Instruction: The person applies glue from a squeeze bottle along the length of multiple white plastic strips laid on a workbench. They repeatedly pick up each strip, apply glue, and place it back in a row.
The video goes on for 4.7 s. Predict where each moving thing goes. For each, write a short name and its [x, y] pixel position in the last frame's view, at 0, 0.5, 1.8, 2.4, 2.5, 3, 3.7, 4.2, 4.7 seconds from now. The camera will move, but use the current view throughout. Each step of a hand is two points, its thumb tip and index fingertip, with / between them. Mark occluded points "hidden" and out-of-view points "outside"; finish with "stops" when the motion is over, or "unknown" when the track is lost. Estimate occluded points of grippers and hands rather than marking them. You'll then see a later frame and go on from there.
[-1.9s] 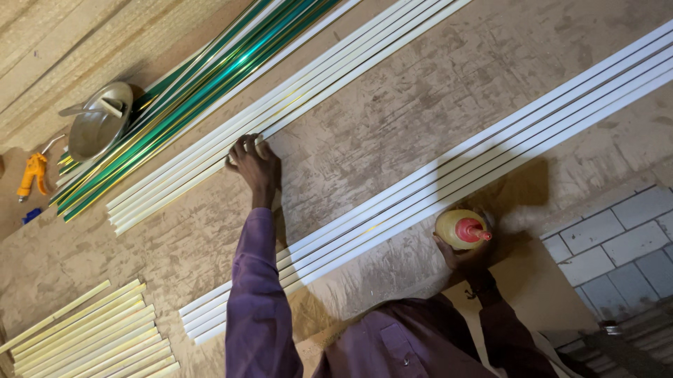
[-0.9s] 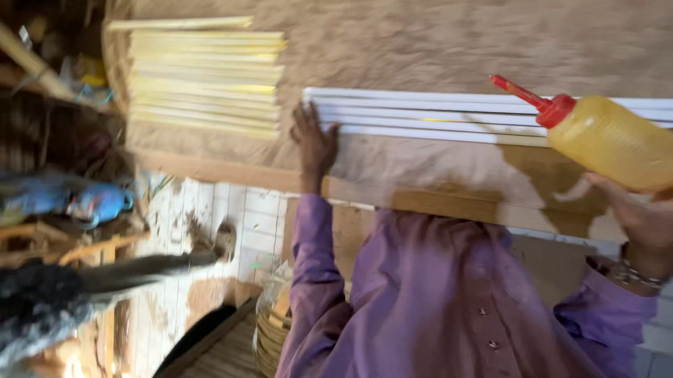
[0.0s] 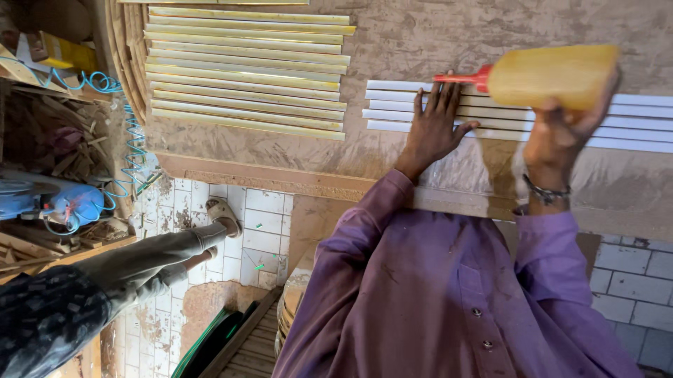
yellow glue squeeze bottle with red nozzle: [547, 78] [429, 66] [643, 99] outside outside outside outside outside outside
left hand: [475, 124]/[456, 83] [373, 115]/[355, 91] [394, 99]/[361, 76] [637, 147]/[627, 106] [643, 149]/[634, 108] outside/[671, 103] outside outside outside
right hand: [546, 102]/[593, 62] [425, 83]/[463, 37] [631, 108]/outside outside outside outside outside outside outside

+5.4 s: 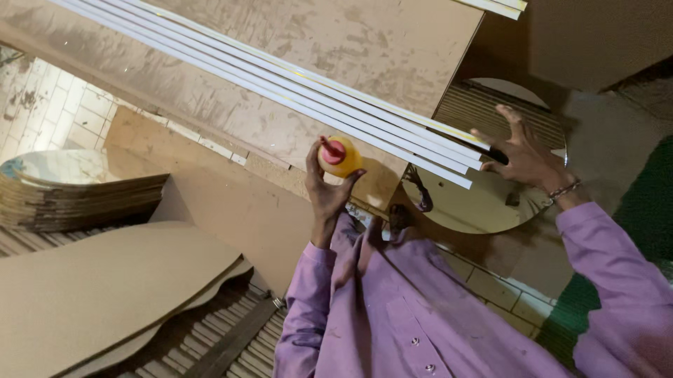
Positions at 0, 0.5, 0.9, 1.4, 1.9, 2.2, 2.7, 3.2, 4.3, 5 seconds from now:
yellow glue squeeze bottle with red nozzle: [339, 156] [336, 148] [332, 144] [253, 178] [107, 174] [56, 148] outside outside outside outside
long white plastic strip: [300, 70] [303, 76] [41, 13] [41, 13] [41, 13] [41, 13] [41, 13] [41, 13] [20, 4] [35, 12]
left hand: [362, 170]/[320, 140] [358, 159]/[317, 138] [355, 149]/[310, 137] [274, 181]/[228, 171] [121, 167]/[92, 171] [67, 143]/[40, 144] outside outside outside outside
right hand: [482, 171]/[472, 136] [488, 148]/[471, 130] [465, 131]/[445, 114] [286, 76]/[264, 59] [118, 22]/[95, 8] [52, 18]/[32, 2] outside outside outside [14, 19]/[18, 9]

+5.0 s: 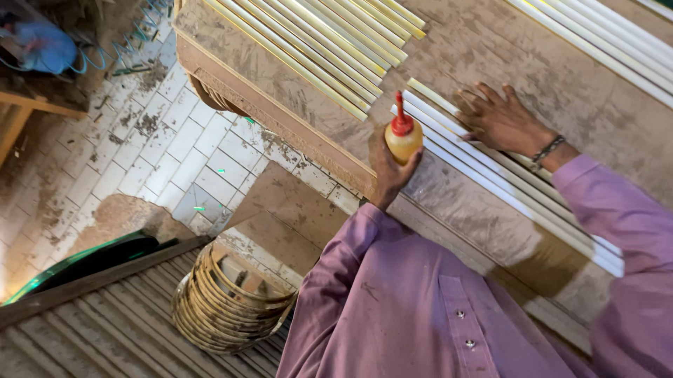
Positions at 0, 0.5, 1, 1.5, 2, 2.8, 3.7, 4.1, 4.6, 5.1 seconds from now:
yellow glue squeeze bottle with red nozzle: [403, 136] [540, 202] [633, 338] [636, 324] [630, 319] [616, 323] [533, 128] [471, 112] [464, 126] [466, 131]
long white plastic strip: [520, 160] [630, 224] [628, 248] outside [653, 136] [518, 74] stops
left hand: [422, 150]/[391, 124] [536, 236]/[537, 181] [571, 202]/[568, 199] [575, 104]/[583, 106] [590, 91]/[591, 89] [585, 155]/[598, 144] [412, 130]/[398, 95] [402, 125]/[394, 92] [407, 130]/[397, 91] [412, 130]/[400, 91]
right hand: [465, 141]/[459, 116] [546, 242]/[583, 201] [595, 326]/[642, 333] [605, 315]/[660, 328] [601, 313]/[653, 325] [596, 314]/[647, 334] [528, 166]/[580, 149] [456, 121]/[509, 104] [455, 132]/[504, 131] [459, 137]/[503, 135]

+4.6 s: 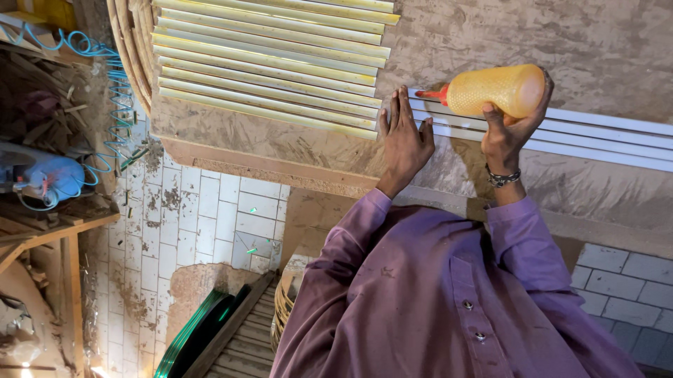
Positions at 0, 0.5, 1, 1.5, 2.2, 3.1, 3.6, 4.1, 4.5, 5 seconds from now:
yellow glue squeeze bottle with red nozzle: [491, 91] [496, 96] [592, 121] outside outside outside outside outside outside outside
left hand: [429, 121]/[400, 89] [434, 119]/[403, 88] [439, 118]/[405, 89] [411, 96]/[391, 67] [633, 191]/[618, 150] outside outside outside outside outside
right hand: [485, 106]/[540, 73] [491, 109]/[541, 79] [578, 127]/[635, 110] outside outside outside outside outside outside outside

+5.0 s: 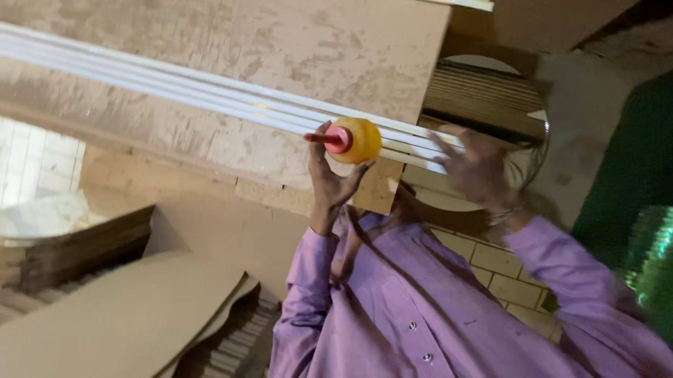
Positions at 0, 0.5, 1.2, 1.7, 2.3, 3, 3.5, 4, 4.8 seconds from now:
yellow glue squeeze bottle with red nozzle: [350, 140] [329, 109] [300, 132] [213, 249] [104, 251] outside outside outside outside
long white plastic strip: [242, 86] [242, 86] [311, 100] [124, 44] [124, 44] [124, 44] [134, 67] [113, 87] [87, 90]
left hand: [370, 157]/[319, 124] [355, 114]/[305, 100] [322, 131]/[271, 135] [225, 237]/[204, 256] [116, 243]/[89, 254] outside outside outside outside
right hand: [432, 163]/[433, 132] [479, 146]/[452, 118] [442, 116]/[412, 100] [253, 95]/[217, 81] [40, 105]/[12, 91] outside outside outside outside

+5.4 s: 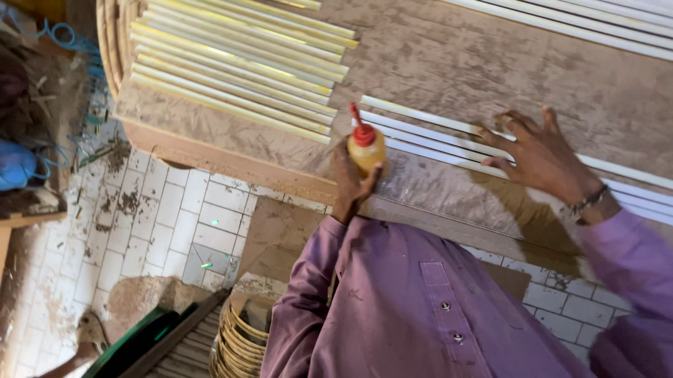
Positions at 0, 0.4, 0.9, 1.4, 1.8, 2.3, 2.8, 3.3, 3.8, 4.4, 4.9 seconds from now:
yellow glue squeeze bottle with red nozzle: [366, 146] [596, 248] [590, 264] [605, 268] [592, 268] [619, 259] [536, 201] [547, 183] [434, 127] [442, 134] [538, 185]
long white plastic strip: [515, 145] [551, 190] [608, 164] [603, 91] [611, 88] [598, 64] hidden hidden hidden hidden hidden
left hand: [390, 164]/[361, 135] [580, 219]/[579, 191] [532, 125]/[527, 117] [555, 74]/[547, 62] [554, 74]/[547, 65] [542, 129]/[549, 115] [502, 196]/[498, 167] [401, 164]/[382, 138] [380, 162]/[363, 135] [390, 162]/[375, 134] [395, 161]/[378, 133]
right hand: [490, 169]/[485, 136] [570, 251]/[614, 242] [565, 259]/[608, 266] [578, 258]/[618, 266] [568, 255]/[603, 262] [583, 252]/[646, 262] [534, 233]/[613, 211] [474, 192]/[546, 150] [416, 134]/[467, 117] [428, 136]/[476, 129] [520, 181]/[575, 192]

